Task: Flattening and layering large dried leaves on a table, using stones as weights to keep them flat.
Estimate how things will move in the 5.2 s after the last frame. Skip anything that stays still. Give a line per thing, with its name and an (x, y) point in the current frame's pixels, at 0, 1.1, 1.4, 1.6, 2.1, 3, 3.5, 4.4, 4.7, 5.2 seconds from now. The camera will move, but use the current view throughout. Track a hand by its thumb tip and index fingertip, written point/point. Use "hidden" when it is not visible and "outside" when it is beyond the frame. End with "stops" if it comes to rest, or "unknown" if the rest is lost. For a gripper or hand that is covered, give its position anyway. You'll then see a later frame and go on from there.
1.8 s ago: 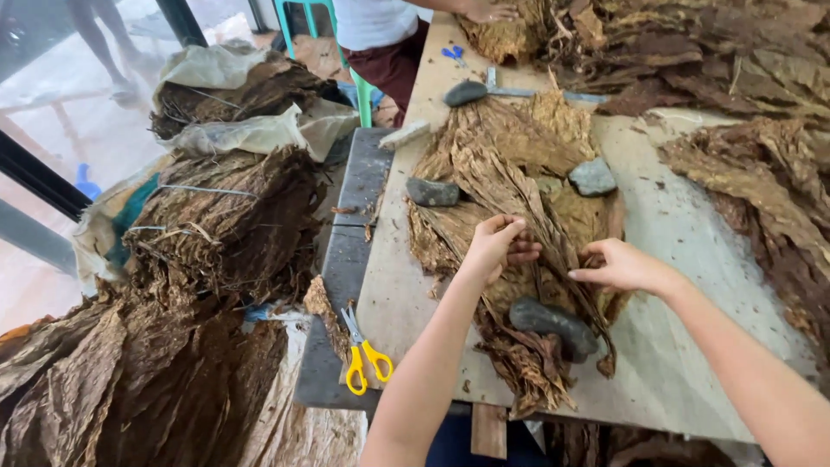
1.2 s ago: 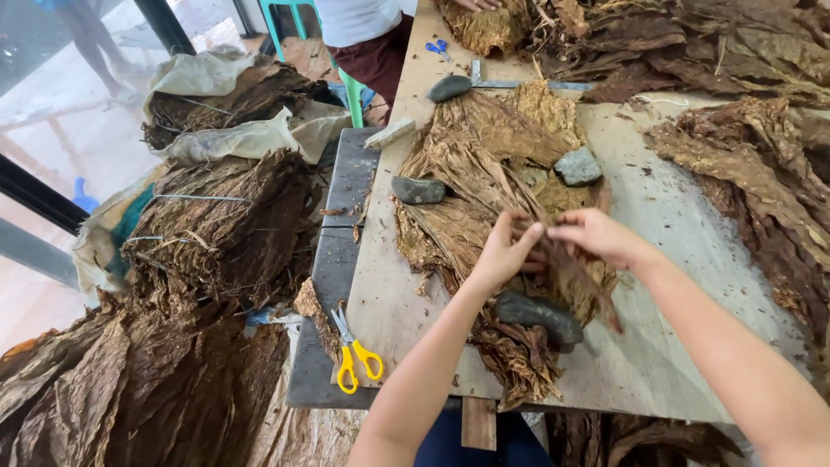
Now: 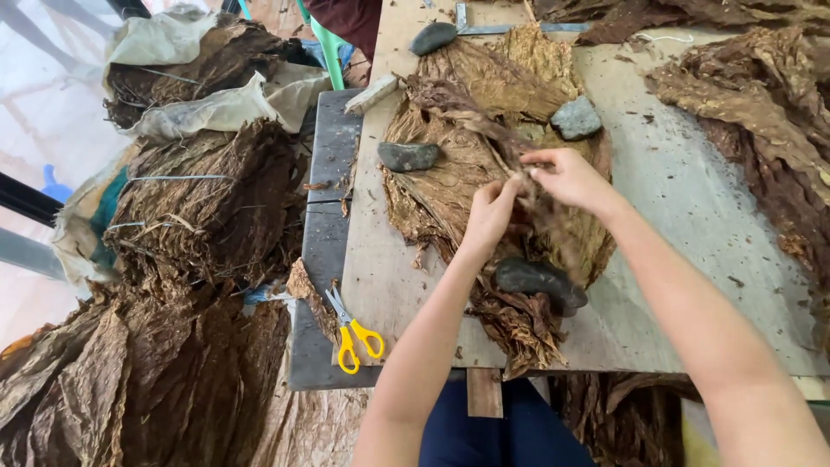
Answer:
large dark oblong stone: (539, 284) (539, 284) (539, 284) (539, 284) (530, 275) (557, 213) (554, 239) (546, 271) stops
large brown dried leaf: (499, 149) (557, 164) (552, 162) (547, 164) (538, 168) (539, 151) (520, 176) (499, 132) (530, 132) (518, 130)
left hand: (518, 188)/(519, 189) (525, 234)/(552, 215) (541, 224)/(509, 201) (513, 246)/(517, 218) (488, 226)/(479, 189) (565, 263)/(522, 222) (509, 274)/(488, 233) (507, 131)/(462, 124) (481, 144)/(484, 120) (456, 150)/(461, 121)
right hand: (536, 151)/(525, 124) (569, 217)/(603, 177) (554, 233)/(595, 185) (547, 233)/(580, 188) (528, 292)/(535, 260) (555, 214)/(549, 201) (542, 266)/(545, 228) (500, 125)/(519, 92) (545, 116)/(595, 75) (539, 119)/(572, 87)

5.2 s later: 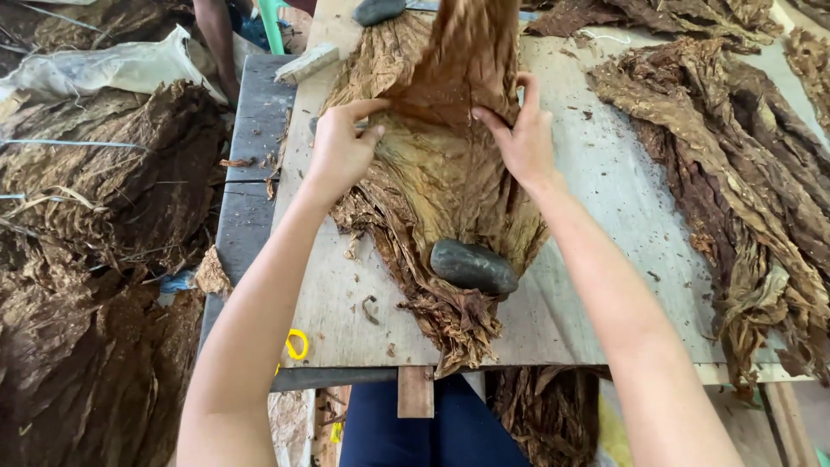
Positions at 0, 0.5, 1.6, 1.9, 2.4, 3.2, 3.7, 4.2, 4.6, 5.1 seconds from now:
dark green-grey wedge stone: (315, 126) (315, 126) (390, 213) (395, 150) (359, 150) stops
light grey angular stone: (521, 107) (521, 107) (521, 107) (521, 107) (521, 107) (521, 107) (521, 107) (522, 107) (525, 88) (522, 180)
large brown dried leaf: (450, 117) (436, 142) (410, 167) (436, 163) (449, 161) (462, 173) (481, 170) (476, 184) (481, 178) (444, 178)
left hand: (383, 134)/(390, 103) (385, 172)/(390, 122) (398, 235)/(390, 200) (395, 170)/(377, 136) (479, 195)/(469, 137) (520, 158)/(519, 112) (539, 147)/(532, 148) (529, 128)/(519, 91) (548, 100)/(524, 70) (506, 217)/(533, 165)
right hand: (472, 107)/(506, 76) (453, 123)/(478, 96) (362, 148)/(369, 174) (349, 115)/(359, 125) (468, 128)/(479, 120) (539, 147)/(534, 147) (548, 148)/(553, 131) (543, 183)/(532, 154) (551, 189)/(535, 144) (531, 195)/(521, 159)

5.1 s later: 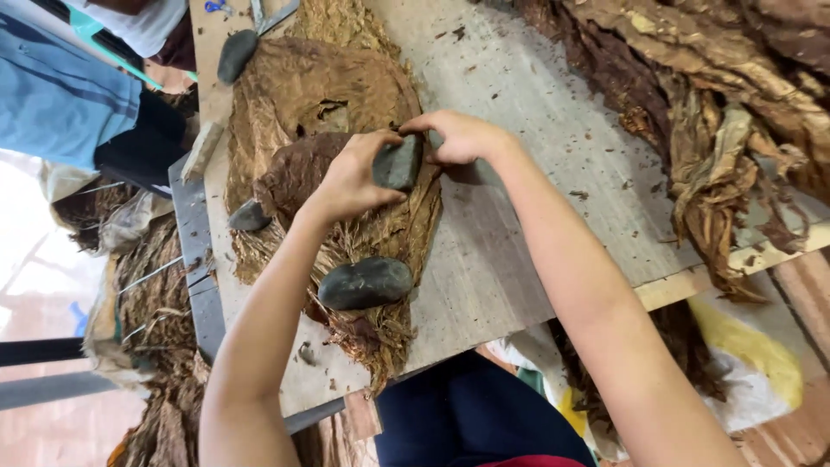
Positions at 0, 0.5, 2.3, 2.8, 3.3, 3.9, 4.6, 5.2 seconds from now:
smooth blue-grey oval stone: (236, 56) (236, 56) (236, 56) (236, 56) (219, 52) (261, 92) stops
large brown dried leaf: (350, 188) (335, 201) (375, 167) (349, 162) stops
large tan dried leaf with a hole: hidden hidden hidden hidden hidden hidden (560, 11) (651, 1)
left hand: (403, 205)/(400, 141) (273, 195)/(274, 177) (295, 63)/(301, 72) (255, 59)/(223, 52) (222, 50)/(228, 64) (294, 125)/(285, 98) (300, 172)/(273, 146) (309, 173)/(282, 152)
right hand: (425, 165)/(401, 132) (407, 123)/(400, 114) (333, 79)/(331, 59) (267, 150)/(272, 123) (268, 147)/(275, 119) (285, 154)/(293, 126) (277, 145)/(293, 86) (639, 5)/outside

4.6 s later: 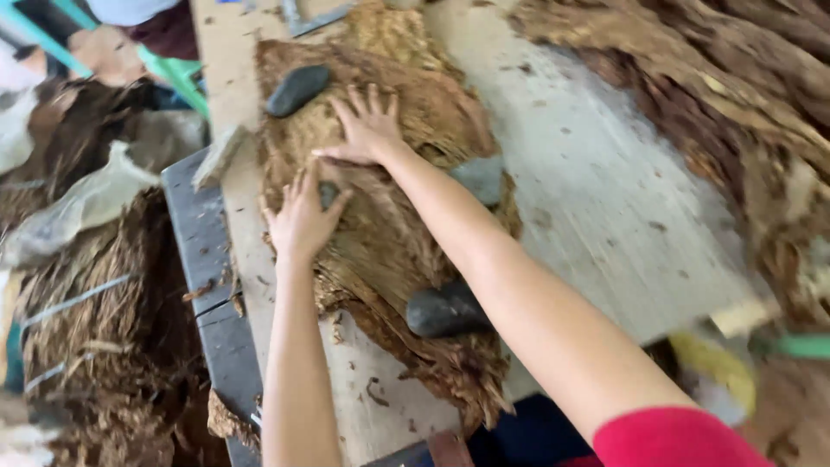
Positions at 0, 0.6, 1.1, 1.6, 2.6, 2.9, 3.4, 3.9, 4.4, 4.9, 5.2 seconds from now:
large tan dried leaf with a hole: (661, 58) (735, 61) (704, 72) (584, 139) (457, 181) (460, 202) (417, 110) (410, 141) (391, 177) (394, 192) (404, 197)
left hand: (353, 187)/(314, 156) (356, 189)/(320, 163) (360, 188)/(321, 167) (356, 174)/(305, 154) (340, 206)/(336, 210) (371, 183)/(376, 171) (335, 53)/(307, 33) (446, 228)/(400, 172) (397, 254)/(377, 239) (392, 290)/(382, 271) (390, 294)/(404, 270)
right hand: (311, 155)/(328, 94) (700, 64)/(721, 36) (653, 38)/outside (536, 8)/outside (558, 105)/(536, 106) (551, 118)/(505, 116) (438, 240)/(443, 222) (428, 205)/(435, 221) (440, 199)/(452, 204) (459, 177)/(471, 184) (487, 180)/(491, 184)

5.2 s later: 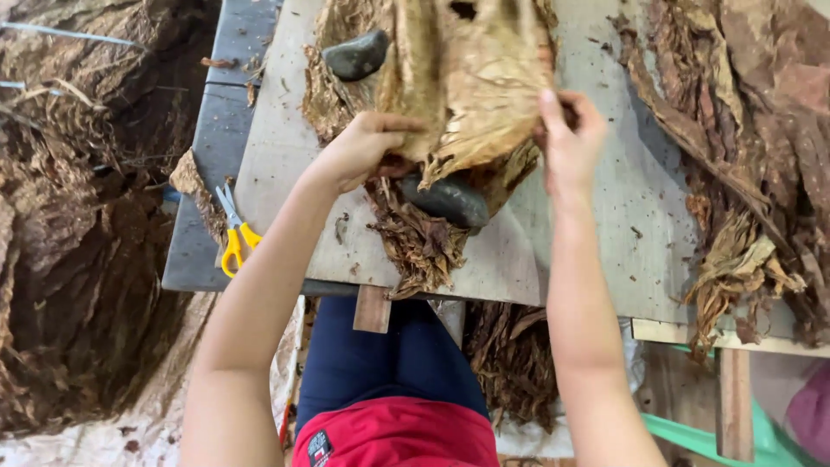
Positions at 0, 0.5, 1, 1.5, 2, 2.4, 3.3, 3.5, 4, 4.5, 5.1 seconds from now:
large dark oblong stone: (445, 198) (453, 188) (487, 186) (460, 165) (414, 199) (424, 205) stops
large tan dried leaf with a hole: (467, 65) (455, 64) (452, 56) (446, 84) (432, 69) (432, 69) outside outside (421, 2) (419, 42) (423, 49)
left hand: (407, 141)/(428, 132) (432, 126)/(412, 92) (444, 165)/(405, 111) (414, 192)/(406, 150) (348, 203)/(367, 167) (351, 115)/(363, 93) (402, 39)/(389, 12) (352, 35)/(336, 16) (328, 1)/(337, 17) (355, 46)/outside (346, 45)/(356, 32)
right hand: (543, 94)/(542, 102) (459, 224)/(456, 177) (500, 209)/(471, 163) (459, 195)/(467, 147) (420, 229)/(418, 184) (510, 3)/(529, 11) outside outside outside (456, 0)/outside (375, 104)/(392, 46)

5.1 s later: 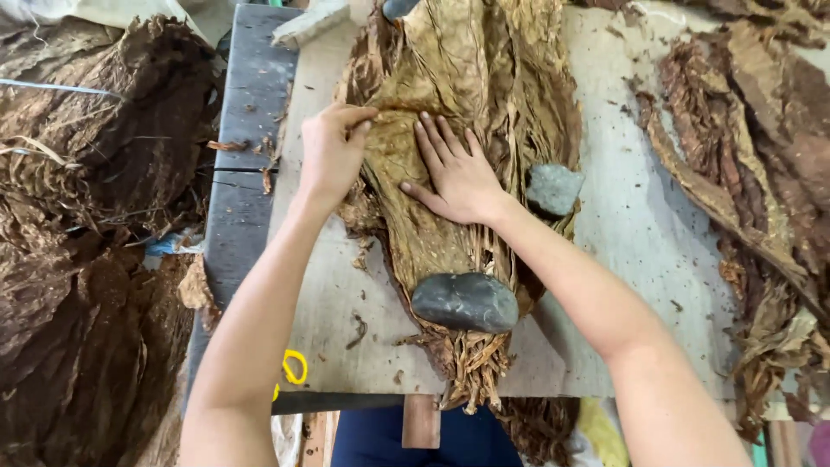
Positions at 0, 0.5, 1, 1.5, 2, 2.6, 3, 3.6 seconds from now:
dark green-grey wedge stone: hidden (376, 132) (359, 7) (388, 150) (402, 149) stops
light grey angular stone: (554, 189) (554, 189) (554, 189) (554, 189) (554, 189) (554, 189) (547, 195) (536, 205)
large tan dried leaf with a hole: (454, 136) (453, 131) (432, 134) (438, 122) (462, 122) (511, 118) (583, 126) (520, 120)
left hand: (368, 130)/(379, 117) (443, 196)/(462, 162) (379, 172)/(404, 105) (363, 181)/(369, 109) (382, 122)/(402, 94) (506, 164)/(509, 134) (595, 182)/(622, 170) (532, 221)/(587, 174)
right hand: (401, 189)/(415, 127) (397, 140)/(376, 106) (360, 66)/(351, 20) (390, 182)/(387, 131) (448, 74)/(477, 47) (610, 125)/(612, 125) (570, 120)/(581, 78) (583, 200)/(608, 127)

